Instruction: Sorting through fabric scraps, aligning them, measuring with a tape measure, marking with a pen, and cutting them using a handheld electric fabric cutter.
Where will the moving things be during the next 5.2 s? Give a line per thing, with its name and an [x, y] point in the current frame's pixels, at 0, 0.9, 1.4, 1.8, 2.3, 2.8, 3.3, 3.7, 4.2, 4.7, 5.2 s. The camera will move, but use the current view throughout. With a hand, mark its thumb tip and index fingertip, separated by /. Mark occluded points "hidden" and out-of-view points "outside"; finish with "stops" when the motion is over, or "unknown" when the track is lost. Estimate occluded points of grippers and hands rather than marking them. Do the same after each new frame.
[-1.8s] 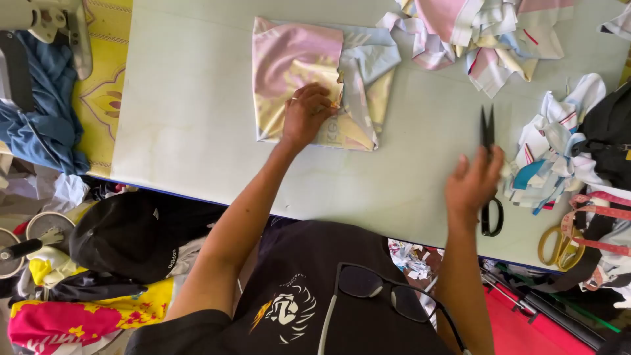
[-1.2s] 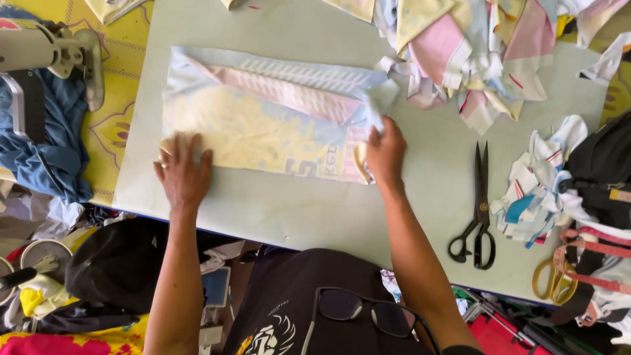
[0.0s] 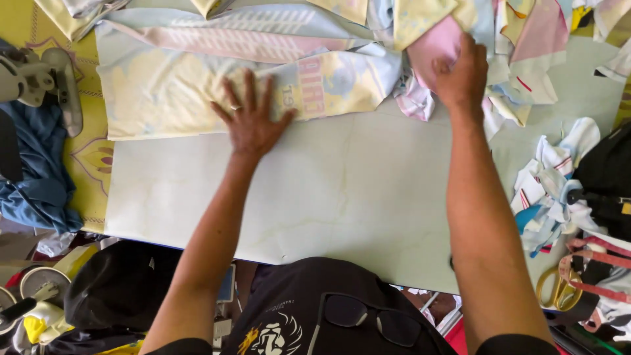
long pastel fabric with lettering: [251, 77] [146, 209] stops
blue and yellow fabric piece: [434, 44] [409, 205] [409, 205] [407, 239] [327, 212] [319, 195] [319, 192] [318, 193] [326, 236] [409, 228] [356, 210]
left hand: [295, 111]/[269, 74] [326, 199]/[320, 188] [391, 189]/[400, 184] [387, 231]/[387, 226] [281, 249]/[287, 238] [267, 238]/[262, 223] [276, 255]/[272, 256] [279, 262]/[278, 259] [286, 278]/[289, 266] [285, 227]/[282, 225] [308, 268]/[306, 256]
right hand: [439, 61]/[459, 37] [420, 224]/[420, 217] [429, 206]/[444, 202] [427, 244]/[429, 243] [449, 231]/[431, 231] [386, 238]/[391, 232] [363, 257]/[371, 248] [367, 253]/[369, 251] [402, 267]/[399, 266] [530, 227]/[534, 216] [397, 271]/[396, 265]

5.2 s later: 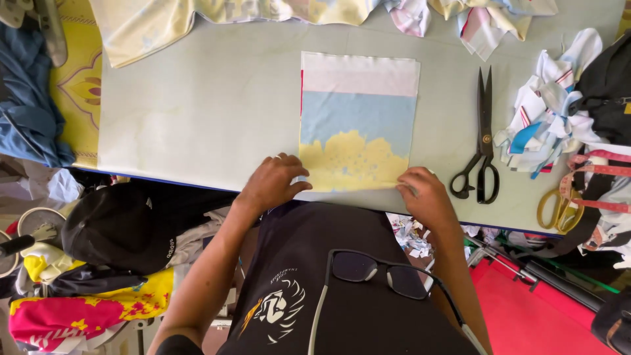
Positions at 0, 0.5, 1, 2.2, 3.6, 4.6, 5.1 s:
long pastel fabric with lettering: [197, 14] [197, 14] [197, 14] [197, 14] outside outside outside
blue and yellow fabric piece: [357, 123] [357, 128] [357, 126] [360, 110] [337, 103] stops
left hand: [309, 186]/[307, 177] [311, 65]/[306, 65] [312, 63]/[311, 63] [312, 40]/[307, 42] [308, 4]/outside [298, 7]/outside [298, 4]/outside
right hand: [400, 187]/[399, 182] [416, 77]/[418, 80] [422, 76]/[420, 78] [425, 50]/[423, 53] outside unknown

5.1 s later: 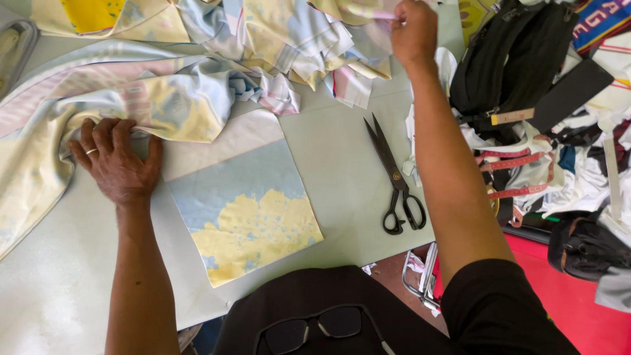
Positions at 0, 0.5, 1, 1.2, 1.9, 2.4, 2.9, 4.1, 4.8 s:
long pastel fabric with lettering: [108, 99] [83, 116] stops
pink and yellow layered fabric piece: hidden hidden [312, 63] [295, 170] [303, 295] [309, 255] [284, 218] [260, 231] [162, 244]
pale pink fabric scrap: [373, 20] [393, 11] hidden hidden hidden hidden hidden hidden hidden
left hand: [152, 137]/[130, 125] [138, 131]/[119, 121] [146, 161]/[135, 143] [212, 202]/[255, 188] [282, 323]/[289, 282] [230, 305]/[223, 306] [268, 278]/[274, 278] [67, 329]/[59, 337] [124, 328]/[112, 324]
right hand: [393, 19]/[394, 18] [272, 35]/[273, 4] [345, 44]/[342, 63] [295, 223]/[289, 227] [323, 277]/[328, 278] [363, 272]/[370, 269] [282, 295]/[280, 272] [392, 240]/[371, 230] [288, 252]/[289, 239]

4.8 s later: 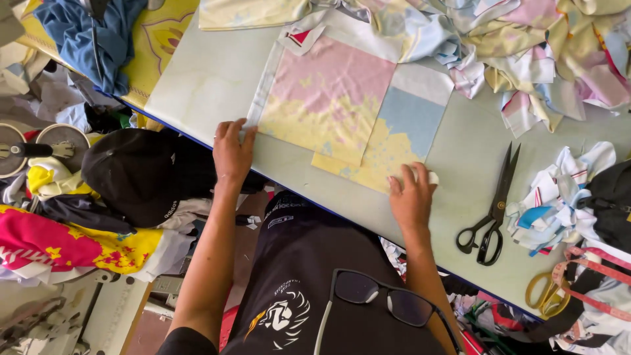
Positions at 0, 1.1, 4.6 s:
blue and yellow fabric piece: [399, 130] [418, 166] [462, 165]
pink and yellow layered fabric piece: [323, 97] [322, 117] [370, 134]
left hand: [252, 128]/[245, 120] [327, 164]/[327, 127] [154, 53]/[134, 56]
right hand: [390, 179]/[402, 168] [436, 197]/[456, 179] [460, 178]/[475, 173]

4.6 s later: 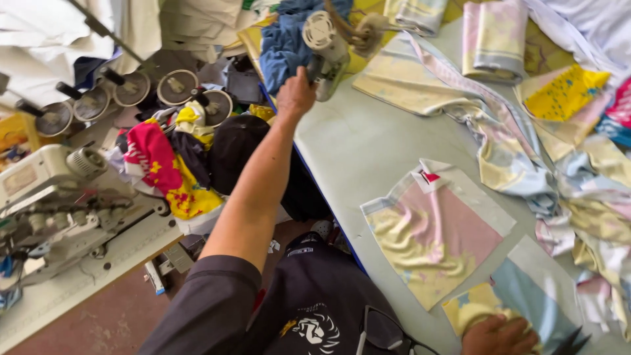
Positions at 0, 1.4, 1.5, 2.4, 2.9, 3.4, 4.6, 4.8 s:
blue and yellow fabric piece: [518, 301] [530, 306] [530, 314] stops
pink and yellow layered fabric piece: [437, 232] [437, 232] [437, 232] [431, 224] [472, 201] [546, 206] [447, 209] [452, 207]
left hand: [317, 84]/[303, 79] [391, 218]/[387, 188] [399, 228]/[400, 197] [415, 188]/[414, 190] [444, 147]/[449, 148] [447, 147]/[464, 143] [435, 194]/[441, 184] [406, 157]/[409, 139]
right hand: [505, 317]/[522, 322] [515, 309]/[536, 309] [489, 273]/[508, 268] [498, 240]/[498, 238] [594, 215]/[585, 217] outside [492, 240]/[505, 233] [451, 257]/[464, 249]

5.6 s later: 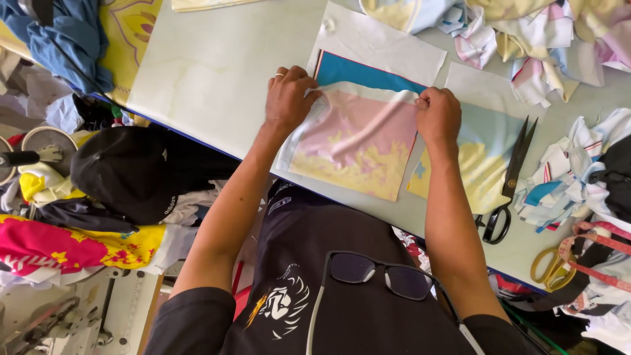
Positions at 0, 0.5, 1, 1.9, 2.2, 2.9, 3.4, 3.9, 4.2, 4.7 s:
blue and yellow fabric piece: [476, 145] [476, 145] [476, 145] [476, 145] [476, 145] [477, 148] [456, 174] [415, 99] [349, 113] [369, 73]
left hand: [318, 95]/[315, 88] [323, 46]/[325, 47] [326, 46]/[327, 35] [414, 158]/[411, 144] [409, 166]/[406, 155] [423, 179]/[420, 169] [426, 155]/[434, 149] [339, 74]/[340, 52] [294, 146]/[296, 137] [304, 73]/[305, 58]
right hand: [418, 103]/[423, 100] [440, 89]/[438, 90] [442, 81]/[442, 78] [617, 348]/[593, 328] outside/[592, 269] [472, 206]/[483, 204] [518, 213]/[543, 207] [490, 135]/[510, 123] [385, 170]/[387, 160] [437, 91]/[449, 82]

